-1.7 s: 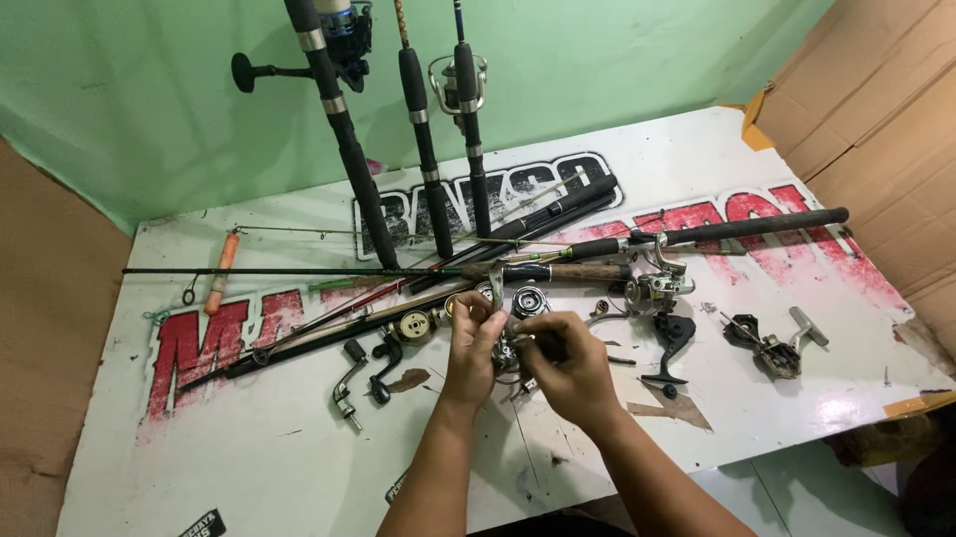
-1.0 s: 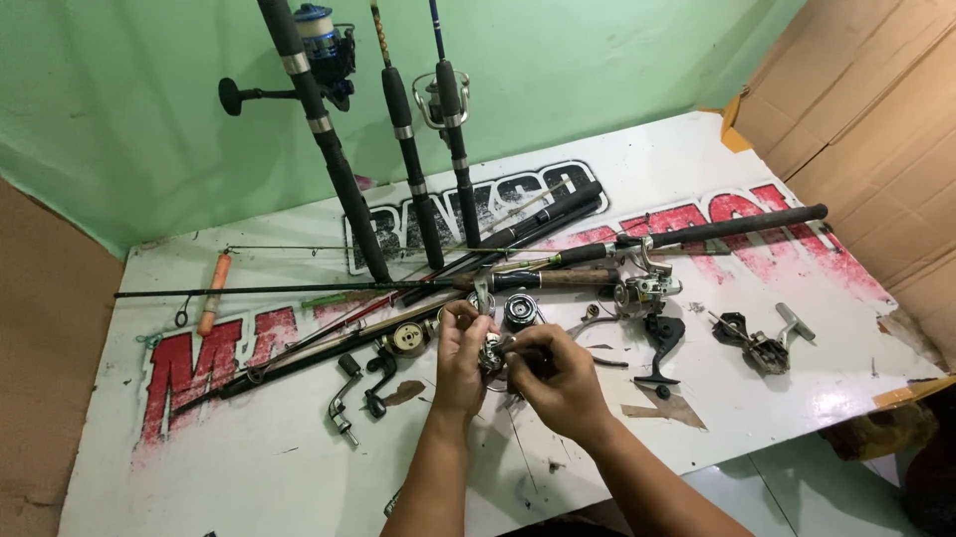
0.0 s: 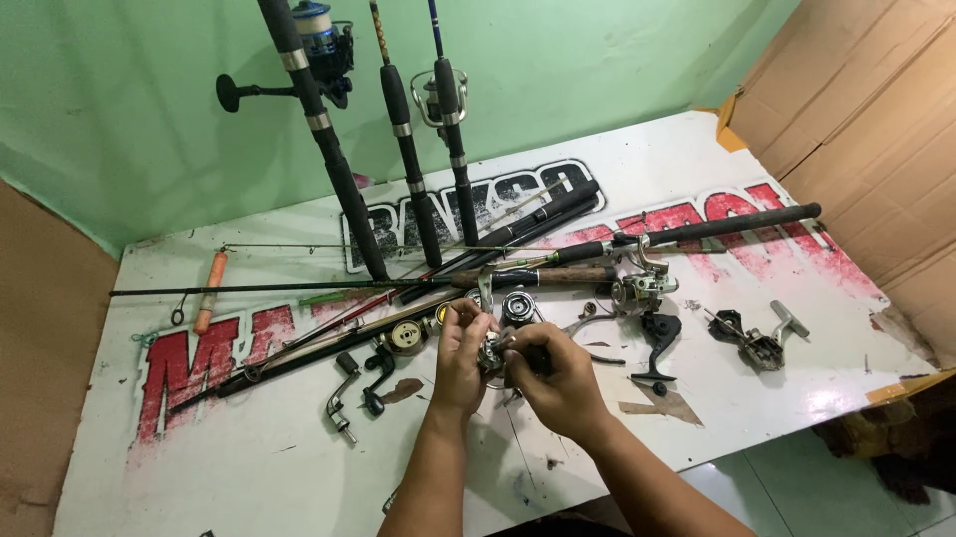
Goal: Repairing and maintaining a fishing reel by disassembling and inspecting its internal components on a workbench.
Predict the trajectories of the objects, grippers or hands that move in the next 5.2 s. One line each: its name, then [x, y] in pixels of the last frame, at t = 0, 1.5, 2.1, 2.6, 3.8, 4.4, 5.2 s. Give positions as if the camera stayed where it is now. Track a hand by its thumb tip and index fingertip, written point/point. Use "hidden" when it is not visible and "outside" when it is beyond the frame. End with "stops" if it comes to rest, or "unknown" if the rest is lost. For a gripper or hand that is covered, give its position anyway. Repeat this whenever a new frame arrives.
left hand: [483, 314]/[479, 311] [480, 313]/[471, 313] [472, 315]/[473, 314] [476, 325]/[490, 304] [497, 330]/[503, 310] [497, 330]/[504, 317] [497, 326]/[494, 322]
right hand: [507, 355]/[511, 348] [504, 348]/[510, 343] [506, 357]/[509, 346] [524, 330]/[538, 296] [506, 343]/[504, 327] [509, 345]/[506, 333] [514, 344]/[511, 332]

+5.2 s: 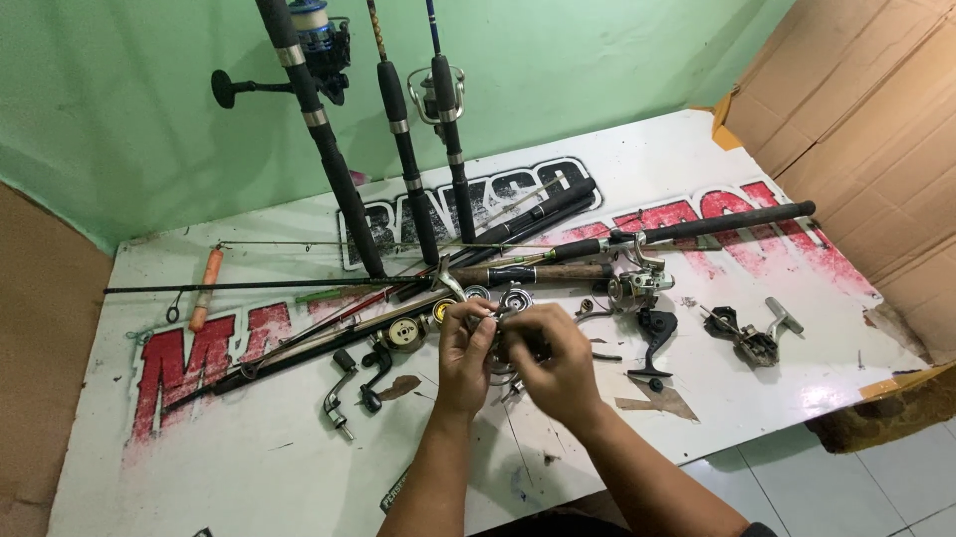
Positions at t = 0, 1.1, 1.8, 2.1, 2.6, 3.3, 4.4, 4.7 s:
left hand: [493, 320]/[490, 317] [496, 323]/[498, 318] [483, 322]/[487, 316] [486, 324]/[488, 318] [486, 321]/[488, 317] [489, 325]/[490, 322] [480, 325]/[486, 319] [477, 336]/[486, 315]

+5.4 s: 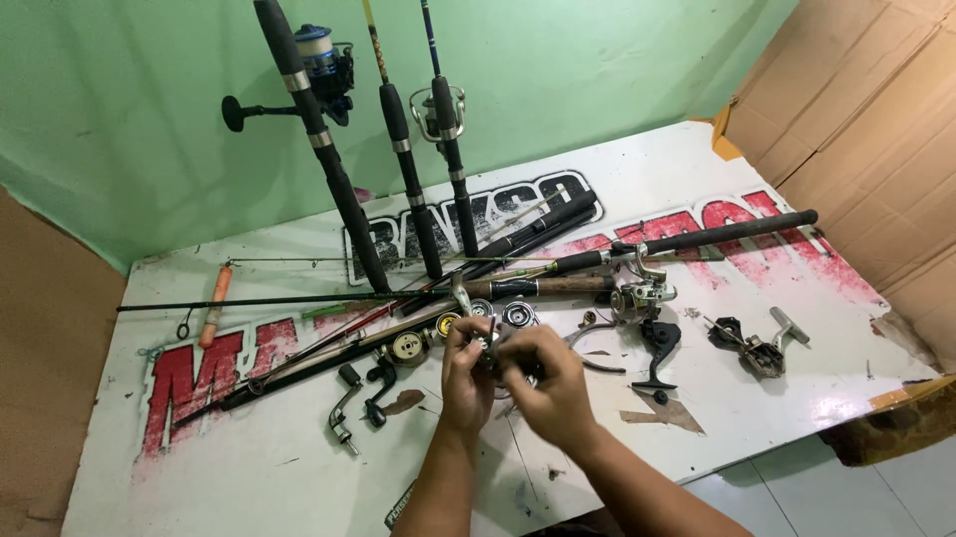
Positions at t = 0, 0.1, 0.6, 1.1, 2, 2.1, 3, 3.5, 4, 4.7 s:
left hand: [482, 349]/[489, 330] [479, 348]/[487, 330] [479, 341]/[487, 329] [474, 343]/[484, 331] [470, 340]/[482, 330] [468, 337]/[483, 326] [477, 339]/[489, 335] [468, 336]/[479, 329] [483, 341]/[488, 330] [487, 336]/[486, 325]
right hand: [507, 365]/[501, 353] [509, 366]/[505, 349] [516, 346]/[512, 332] [509, 360]/[504, 350] [512, 351]/[508, 343] [505, 359]/[501, 351] [512, 349]/[506, 340] [511, 348]/[505, 338] [515, 357]/[509, 341] [510, 358]/[506, 349]

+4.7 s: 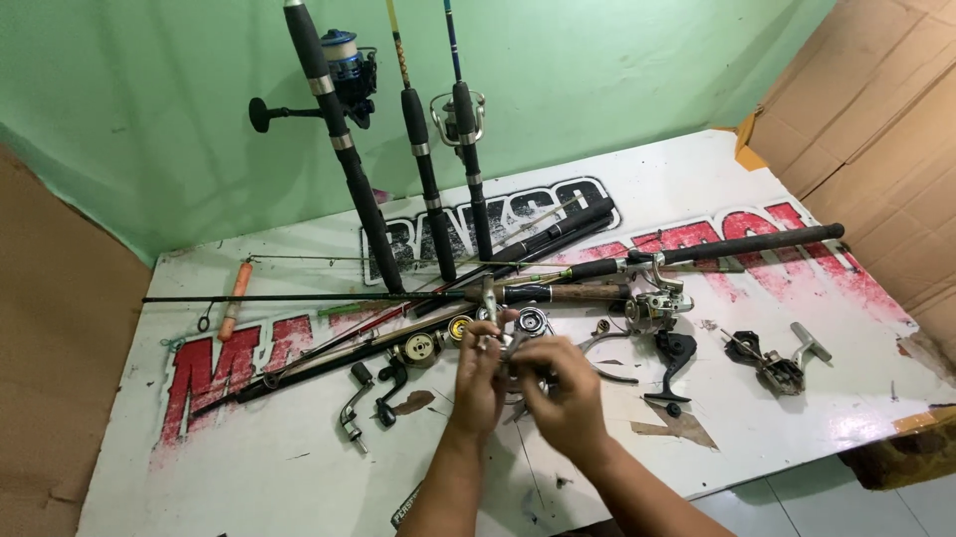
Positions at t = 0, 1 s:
silver spinning reel body: [505, 358] [495, 390]
left hand: [498, 346]/[497, 334] [481, 407]/[440, 345]
right hand: [520, 369]/[516, 360] [479, 407]/[474, 363]

